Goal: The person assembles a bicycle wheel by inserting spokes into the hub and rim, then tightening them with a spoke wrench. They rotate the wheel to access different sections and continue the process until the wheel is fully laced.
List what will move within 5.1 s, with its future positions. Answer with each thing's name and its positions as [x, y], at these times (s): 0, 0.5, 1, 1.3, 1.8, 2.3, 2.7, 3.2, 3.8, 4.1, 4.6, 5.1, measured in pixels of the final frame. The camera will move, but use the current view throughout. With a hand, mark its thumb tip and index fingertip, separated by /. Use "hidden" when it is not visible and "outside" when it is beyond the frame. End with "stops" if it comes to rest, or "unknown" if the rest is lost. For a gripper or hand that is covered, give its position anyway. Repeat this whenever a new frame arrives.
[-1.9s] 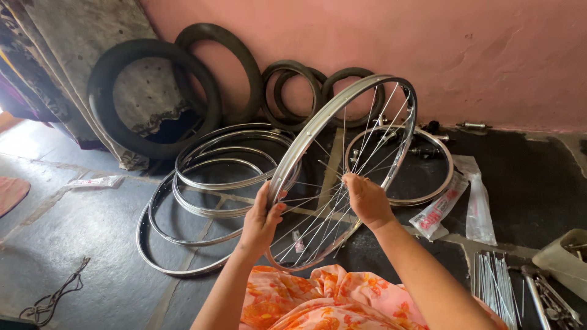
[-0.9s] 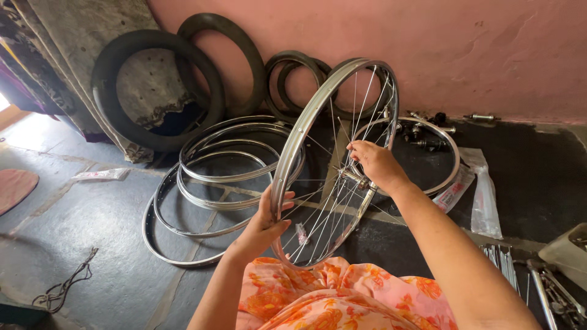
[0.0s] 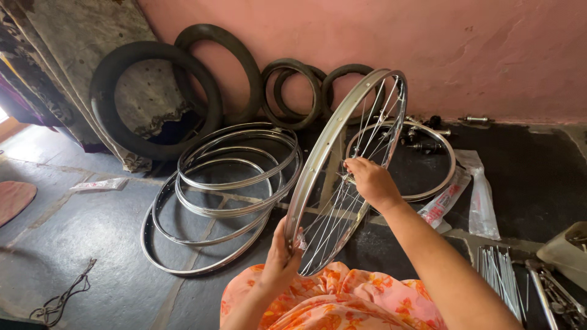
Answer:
partly laced bicycle wheel: [345, 174] [333, 192] [334, 196] [334, 193] [336, 192] [327, 186] [327, 184] [346, 183] [374, 195] [371, 195] [378, 199] [373, 200]
thin steel spoke: [343, 163] [329, 189] [337, 188] hidden hidden hidden hidden hidden hidden hidden hidden hidden
left hand: [299, 248]/[288, 216] [327, 200]/[319, 171] [332, 213]/[321, 165] [317, 219]/[303, 163] [309, 225]/[317, 199] [273, 211]/[284, 193] [271, 210]/[281, 195] [358, 204]/[356, 186] [407, 230]/[417, 223] [421, 234]/[420, 236] [411, 241]/[414, 239] [406, 234]/[409, 233]
right hand: [353, 168]/[347, 161] [347, 192]/[337, 183] [349, 198]/[344, 187] [447, 218]/[441, 208] [431, 254]/[429, 254] [417, 249]/[418, 254] [427, 257]/[427, 254] [392, 275]/[391, 274] [394, 315]/[394, 305] [393, 323]/[391, 313] [410, 320]/[406, 314] [447, 259]/[448, 244]

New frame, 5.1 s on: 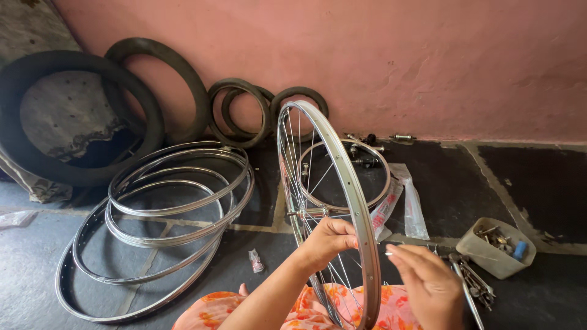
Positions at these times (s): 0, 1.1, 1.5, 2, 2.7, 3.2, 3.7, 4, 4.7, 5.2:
small metal spoke nipple: [387, 253] [367, 243] [368, 243] hidden hidden hidden hidden hidden hidden hidden
right hand: [395, 261]/[395, 247] [369, 249]/[369, 243] [371, 253]/[370, 244] [375, 265]/[369, 251] [313, 194]/[311, 192] [322, 199]/[320, 198] [405, 283]/[405, 265] [363, 317]/[358, 306] [380, 319]/[385, 304] [376, 326]/[379, 314]

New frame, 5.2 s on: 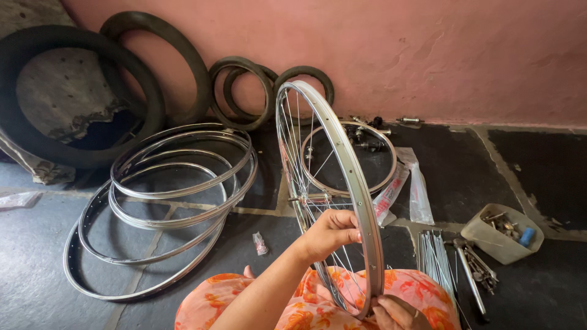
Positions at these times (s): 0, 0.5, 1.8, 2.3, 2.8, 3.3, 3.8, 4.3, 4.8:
left hand: [362, 236]/[364, 235] [363, 235]/[366, 234] [371, 231]/[373, 229] [372, 230]/[374, 227] [370, 231]/[372, 230] [369, 230]/[372, 228] [365, 233]/[372, 225] stops
right hand: [376, 307]/[380, 296] [382, 312]/[381, 301] [389, 244]/[384, 225] [385, 242]/[383, 224] [380, 238]/[382, 226] [378, 236]/[381, 229] [378, 253]/[372, 236] [366, 208]/[360, 195] [327, 182]/[326, 181]

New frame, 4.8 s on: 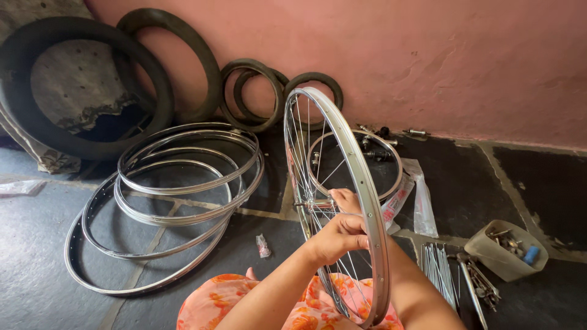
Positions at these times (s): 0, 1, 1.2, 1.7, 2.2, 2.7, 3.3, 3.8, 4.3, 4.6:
right hand: [331, 188]/[330, 187] [327, 210]/[319, 188] [328, 192]/[328, 187] [399, 262]/[395, 250] [383, 255]/[380, 242] [387, 261]/[384, 242] [388, 263]/[387, 247] [393, 296]/[396, 276] [381, 306]/[386, 279] [381, 307]/[388, 279]

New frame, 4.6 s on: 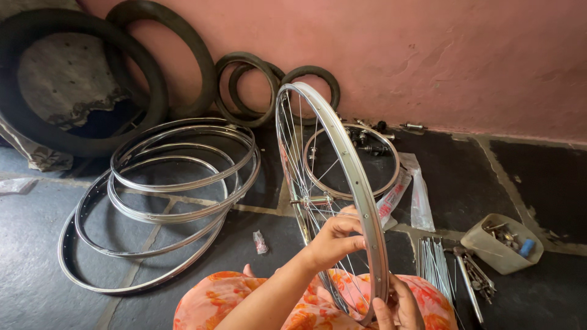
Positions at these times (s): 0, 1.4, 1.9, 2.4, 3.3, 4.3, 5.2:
partly laced bicycle wheel: [328, 201] [326, 201] [323, 201] [322, 200] [306, 189] [298, 185] [295, 180]
thin steel spoke: hidden hidden hidden hidden hidden [318, 205] [370, 154]
left hand: [369, 247]/[370, 243] [371, 243]/[380, 240] [369, 244]/[375, 247] [362, 246]/[370, 247] [333, 243]/[319, 201] [223, 237]/[240, 206] [222, 229]/[236, 199]
right hand: [379, 301]/[386, 273] [384, 261]/[381, 244] [404, 277]/[408, 258] [368, 312]/[381, 276] [304, 287]/[308, 259] [324, 204]/[321, 201] [343, 179]/[341, 177]

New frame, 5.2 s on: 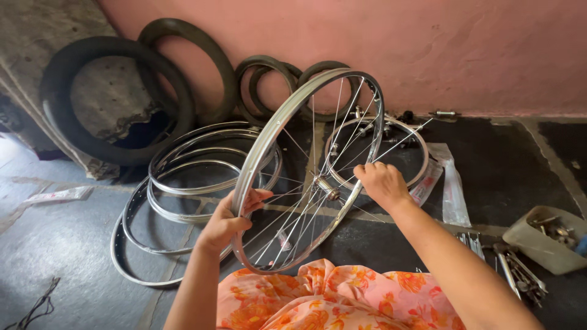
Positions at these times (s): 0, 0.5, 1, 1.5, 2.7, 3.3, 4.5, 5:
partly laced bicycle wheel: [314, 178] [323, 176] [327, 187] [316, 195] [312, 200] [329, 188] [353, 195] [353, 196]
thin steel spoke: [394, 147] [332, 168] [322, 187] hidden hidden hidden hidden hidden
left hand: [246, 227]/[258, 199] [285, 256]/[290, 224] [312, 206]/[311, 171] [297, 234]/[309, 185] [277, 279]/[281, 234] [315, 254]/[324, 206] [382, 226]/[386, 230] [388, 235]/[391, 232]
right hand: [367, 174]/[364, 173] [340, 179]/[338, 175] [333, 194]/[329, 189] [340, 194]/[335, 188] [394, 233]/[394, 230] [389, 225]/[388, 223] [377, 313]/[377, 311] [376, 305]/[375, 302]

